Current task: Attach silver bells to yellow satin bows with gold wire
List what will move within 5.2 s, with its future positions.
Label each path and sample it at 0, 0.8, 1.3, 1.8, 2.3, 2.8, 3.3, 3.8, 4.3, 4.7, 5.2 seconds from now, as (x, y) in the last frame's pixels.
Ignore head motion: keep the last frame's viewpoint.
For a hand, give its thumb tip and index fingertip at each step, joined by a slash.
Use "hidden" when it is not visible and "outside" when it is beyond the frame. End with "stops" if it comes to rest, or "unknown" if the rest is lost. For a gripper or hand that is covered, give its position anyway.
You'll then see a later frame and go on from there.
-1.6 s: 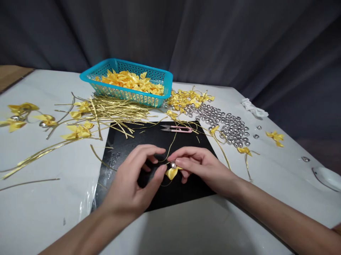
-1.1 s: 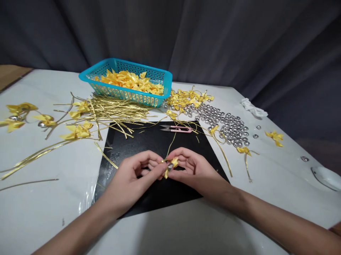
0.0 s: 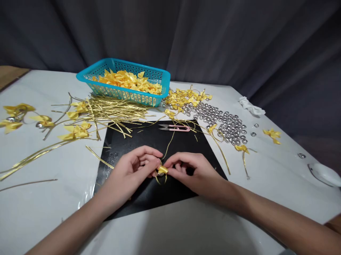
yellow satin bow with silver bell and gold loop: (162, 171) (165, 177) (169, 169) (167, 175) (165, 170) (161, 164) (159, 160) (164, 163) stops
pink thread snips: (175, 127) (175, 127) (175, 127) (175, 127) (175, 126) (184, 146) (177, 157) (177, 160) (176, 160) stops
left hand: (163, 158)/(163, 159) (166, 166)/(168, 162) (169, 167)/(167, 168) (172, 178)/(168, 177) (169, 170)/(166, 173) (165, 168)/(161, 166) (161, 159)/(157, 154) (168, 165)/(159, 163) (167, 164)/(160, 165) (166, 164)/(161, 166) (166, 168)/(159, 167)
right hand: (166, 171)/(164, 168) (161, 175)/(164, 172) (167, 162)/(170, 165) (169, 163)/(172, 164) (177, 132)/(174, 126) (185, 139)/(184, 148) (176, 164)/(184, 177) (174, 164)/(187, 180) (175, 163)/(182, 180) (174, 165)/(183, 182) (174, 167)/(184, 181)

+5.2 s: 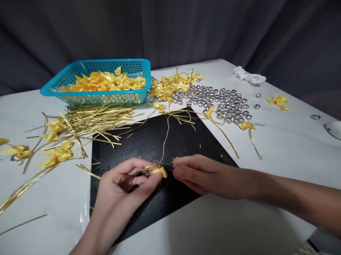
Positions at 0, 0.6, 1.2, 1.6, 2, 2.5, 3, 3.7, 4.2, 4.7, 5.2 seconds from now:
yellow satin bow with silver bell and gold loop: (158, 171) (160, 168) (168, 159) (175, 164) (169, 160) (171, 167) (173, 168) (172, 168) (173, 170) (171, 168) (170, 169)
pink thread snips: (168, 168) (176, 144) (172, 146) stops
left hand: (162, 175)/(155, 174) (162, 170)/(153, 173) (162, 163)/(157, 177) (164, 169)/(162, 184) (162, 165)/(161, 181) (170, 170)/(163, 165) (166, 169)/(162, 174) (171, 170)/(168, 173) (167, 168)/(167, 173) (174, 175)/(168, 172) (166, 169)/(162, 169)
right hand: (169, 174)/(186, 184) (177, 150)/(181, 143) (172, 160)/(166, 161) (170, 150)/(173, 172) (170, 164)/(163, 158) (172, 171)/(168, 164) (170, 181)/(167, 169) (170, 168)/(167, 161) (170, 174)/(167, 162) stops

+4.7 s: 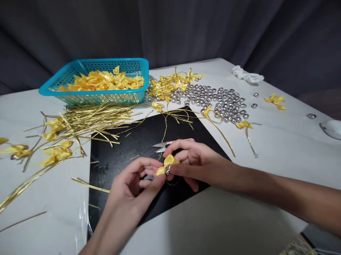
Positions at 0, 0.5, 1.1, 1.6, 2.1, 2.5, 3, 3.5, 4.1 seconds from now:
yellow satin bow with silver bell and gold loop: (167, 166) (166, 167) (167, 167) (167, 168) (164, 165) (163, 161) (164, 160) (167, 156) (170, 168)
left hand: (170, 173)/(165, 169) (162, 167)/(159, 167) (162, 168)/(155, 170) (165, 169)/(156, 172) (163, 166)/(156, 161) (162, 163)/(165, 166) (166, 166)/(163, 163) (166, 167)/(160, 160) (166, 165)/(158, 179)
right hand: (167, 169)/(165, 159) (168, 171)/(165, 162) (167, 173)/(167, 163) (168, 171)/(167, 164) (166, 169)/(170, 163) (168, 161)/(166, 154) (167, 161)/(170, 159) (169, 151)/(172, 152) (168, 177)/(165, 152)

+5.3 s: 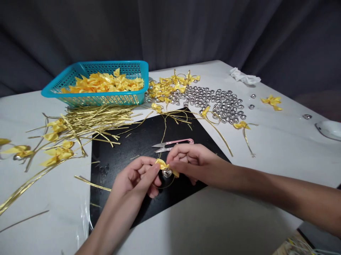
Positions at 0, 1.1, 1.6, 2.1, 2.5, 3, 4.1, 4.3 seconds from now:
yellow satin bow with silver bell and gold loop: (167, 169) (171, 155) (169, 160) (169, 169) (169, 166) (166, 160) (155, 158) (156, 155)
left hand: (163, 162)/(161, 169) (166, 175)/(161, 169) (168, 169)/(157, 158) (163, 163)/(163, 169) (161, 163)/(159, 160) (159, 163)/(155, 158) (155, 161)/(146, 155) (151, 156)/(146, 148)
right hand: (164, 169)/(169, 167) (172, 148)/(174, 153) (171, 155)/(171, 157) (164, 162)/(174, 164) (167, 159)/(175, 164) (168, 148)/(173, 155) (152, 155)/(156, 153) (157, 159)/(159, 152)

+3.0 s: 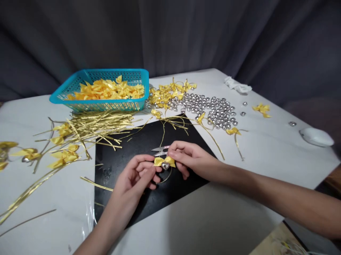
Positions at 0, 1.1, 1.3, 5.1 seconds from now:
yellow satin bow with silver bell and gold loop: (165, 163) (154, 161) (155, 158) hidden
left hand: (158, 165)/(154, 161) (155, 164)/(146, 158) (151, 160)/(147, 152) unknown
right hand: (166, 152)/(170, 158) (152, 159)/(155, 157) (157, 162)/(158, 155) unknown

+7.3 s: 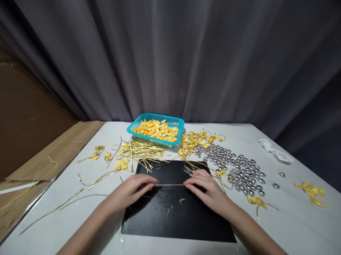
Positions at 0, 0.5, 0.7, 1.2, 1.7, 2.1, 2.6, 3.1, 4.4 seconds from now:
thin gold cord: (169, 185) (167, 167) (184, 185) (169, 166) (155, 178) (155, 184) (157, 177) (164, 150) (163, 155)
left hand: (153, 185)/(158, 185) (131, 159)/(126, 159) (127, 132)/(119, 134) (108, 128)/(105, 123) (161, 156)/(156, 148) (160, 158)/(155, 152) (157, 149)/(161, 150) (159, 152)/(161, 162) (162, 160)/(162, 160)
right hand: (188, 184)/(184, 186) (189, 171)/(189, 175) (183, 168)/(184, 172) (182, 176)/(185, 179) (156, 167)/(158, 157) (158, 165)/(155, 167) (158, 159)/(157, 161) (168, 148)/(169, 150) (163, 156)/(162, 155)

